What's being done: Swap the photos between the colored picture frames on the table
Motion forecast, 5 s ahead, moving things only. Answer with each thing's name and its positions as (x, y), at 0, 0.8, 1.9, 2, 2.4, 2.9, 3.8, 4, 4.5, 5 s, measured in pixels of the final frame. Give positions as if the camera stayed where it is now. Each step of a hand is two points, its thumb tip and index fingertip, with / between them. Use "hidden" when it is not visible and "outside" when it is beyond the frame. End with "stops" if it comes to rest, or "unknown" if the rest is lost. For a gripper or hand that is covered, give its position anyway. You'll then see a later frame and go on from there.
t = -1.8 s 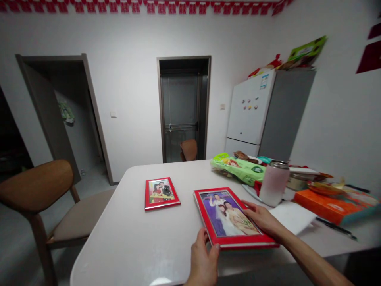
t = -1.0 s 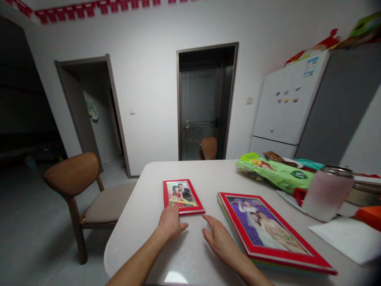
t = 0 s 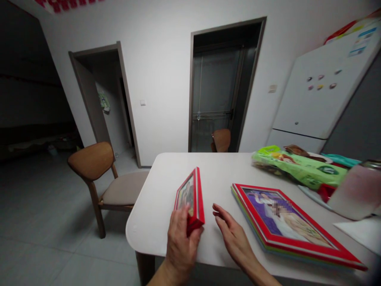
red picture frame: (190, 199) (187, 214) (191, 216) (191, 216) (193, 218) (193, 217) (194, 219) (198, 222) (198, 220) (203, 218)
brown backing board with stand: hidden (187, 213) (191, 215) (191, 215) (194, 217) (195, 216) (194, 217) (195, 215) (156, 216) (155, 222)
couple photo with white back: (186, 197) hidden hidden hidden hidden hidden hidden hidden (196, 218) (201, 215)
left hand: (197, 227)/(189, 206) (171, 238)/(166, 221) (176, 232)/(174, 215) (176, 232)/(174, 216) (173, 232)/(174, 216) (173, 234)/(174, 217) (177, 233)/(175, 217) (181, 228)/(177, 216) (145, 214)/(148, 213) (166, 225)/(161, 207)
right hand: (216, 217)/(213, 204) (198, 231)/(192, 223) (191, 233)/(185, 237) (190, 229)/(185, 230) (207, 210)/(204, 212) (177, 207)/(179, 211) (197, 224)/(196, 214) (202, 219)/(198, 213) (210, 213)/(210, 206) (218, 209)/(218, 195)

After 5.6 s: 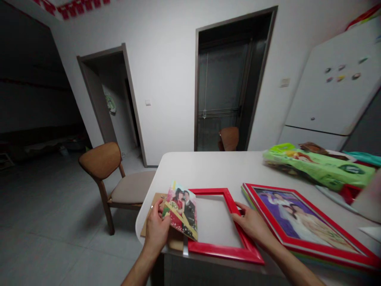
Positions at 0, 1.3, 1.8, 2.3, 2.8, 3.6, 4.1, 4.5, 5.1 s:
red picture frame: (217, 222) (215, 226) (215, 226) (215, 226) (215, 226) (215, 226) (211, 219) stops
brown backing board with stand: (158, 208) (158, 208) (158, 208) (158, 208) (158, 208) (196, 218) (211, 217) stops
couple photo with white back: (180, 211) (218, 202) (227, 214) (214, 217) (209, 220) (215, 203) hidden hidden hidden
left hand: (169, 214)/(165, 200) (213, 204)/(208, 195) (211, 226)/(204, 207) (200, 243)/(200, 219) (184, 243)/(186, 217) (194, 248)/(189, 219) (210, 246)/(207, 225) (213, 251)/(209, 230) (214, 259)/(209, 241)
right hand: (233, 211)/(232, 201) (232, 204)/(225, 196) (243, 212)/(231, 197) (226, 211)/(217, 205) (215, 213)/(215, 204) (216, 235)/(205, 219) (234, 239)/(224, 223) (228, 237)/(221, 224) (229, 217)/(223, 215)

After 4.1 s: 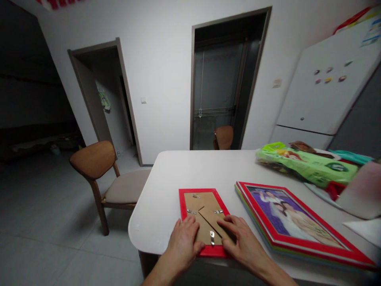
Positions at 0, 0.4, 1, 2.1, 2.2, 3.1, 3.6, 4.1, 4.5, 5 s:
red picture frame: (205, 218) (203, 217) (205, 217) (205, 219) (205, 219) (206, 221) (206, 220) (207, 223) (206, 223) (242, 194)
left hand: (203, 246)/(201, 225) (206, 251)/(203, 229) (207, 259)/(203, 241) (206, 260)/(201, 240) (206, 261)/(201, 241) (204, 262)/(199, 240) (205, 262)/(199, 238) (204, 270)/(197, 231) (207, 264)/(211, 240) (245, 209)/(221, 188)
right hand: (226, 238)/(217, 222) (221, 236)/(214, 223) (222, 216)/(216, 214) (212, 254)/(202, 246) (211, 253)/(202, 244) (197, 216)/(192, 216) (188, 211)/(189, 217) (198, 195)/(200, 198) (218, 196)/(215, 194) (265, 202)/(253, 189)

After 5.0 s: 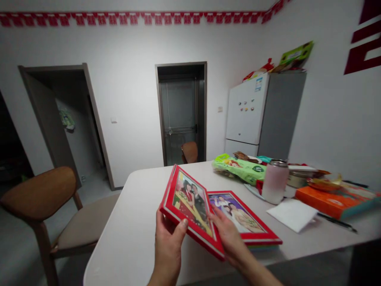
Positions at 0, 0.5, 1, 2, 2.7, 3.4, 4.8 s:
red frame with purple wedding photo: (237, 214) (237, 214) (209, 233) (164, 196) stops
lime green picture frame: (261, 246) (261, 246) (206, 235) (159, 215) stops
red picture frame: (192, 207) (237, 213) (204, 206) (158, 186) (158, 186) (163, 205) (175, 255)
couple photo with white back: (192, 203) (237, 211) (203, 205) hidden (154, 191) (164, 203) hidden
left hand: (187, 220)/(174, 204) (230, 236)/(223, 221) (191, 231)/(189, 212) (163, 190)/(149, 170) (138, 187)/(152, 208) (156, 213)/(158, 212) outside/(201, 279)
right hand: (207, 210)/(203, 200) (250, 207)/(244, 202) (220, 211)/(212, 211) (167, 193)/(173, 166) (167, 181)/(167, 204) (165, 225)/(164, 218) (191, 242)/(186, 231)

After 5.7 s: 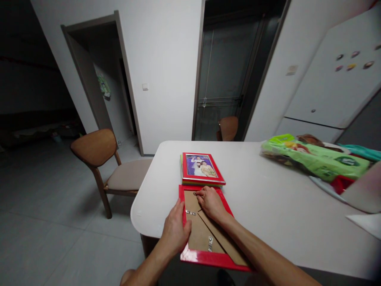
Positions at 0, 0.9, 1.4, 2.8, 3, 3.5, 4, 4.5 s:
red picture frame: (208, 223) (207, 222) (213, 227) (231, 230) (230, 226) (229, 226) (229, 227) (232, 230)
brown backing board with stand: (207, 222) (206, 219) (210, 223) (166, 220) stops
couple photo with white back: hidden hidden hidden (225, 226) (223, 218) (189, 215) (191, 219) (191, 218)
left hand: (188, 220)/(186, 200) (187, 220)/(186, 199) (190, 220)/(187, 202) (201, 230)/(194, 204) (268, 269)/(250, 216) (169, 222)/(164, 201) (172, 234)/(173, 211) (194, 249)/(195, 221)
right hand: (199, 194)/(195, 193) (215, 247)/(207, 245) (217, 226)/(208, 212) (245, 211)/(246, 195) (243, 203)/(242, 189) (244, 209)/(240, 200) (243, 210)/(242, 202) (211, 210)/(208, 202)

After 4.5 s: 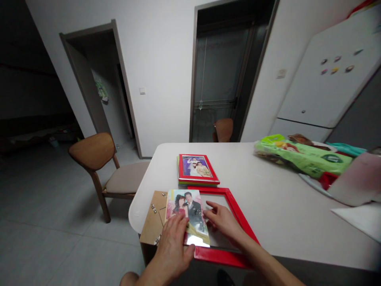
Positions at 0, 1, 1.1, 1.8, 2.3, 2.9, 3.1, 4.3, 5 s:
red picture frame: (218, 222) (218, 222) (218, 222) (221, 223) (216, 226) (212, 223) (212, 224) (210, 222) (212, 216)
brown backing board with stand: (155, 216) (155, 216) (155, 216) (155, 216) (155, 216) (155, 216) (155, 216) (208, 222) (211, 214)
couple photo with white back: (186, 217) (226, 223) (223, 220) (219, 221) (216, 223) (214, 218) (211, 221) hidden hidden
left hand: (188, 245)/(190, 219) (201, 238)/(201, 217) (206, 250)/(204, 224) (209, 255)/(204, 227) (209, 260)/(205, 227) (204, 256)/(197, 218) (205, 258)/(199, 218) (209, 255)/(205, 229) (212, 266)/(207, 244)
right hand: (205, 209)/(203, 201) (236, 207)/(228, 194) (232, 204)/(227, 193) (227, 204)/(230, 202) (223, 205)/(222, 198) (224, 203)/(219, 196) (221, 207)/(218, 201) (234, 239)/(220, 222) (228, 212)/(223, 209)

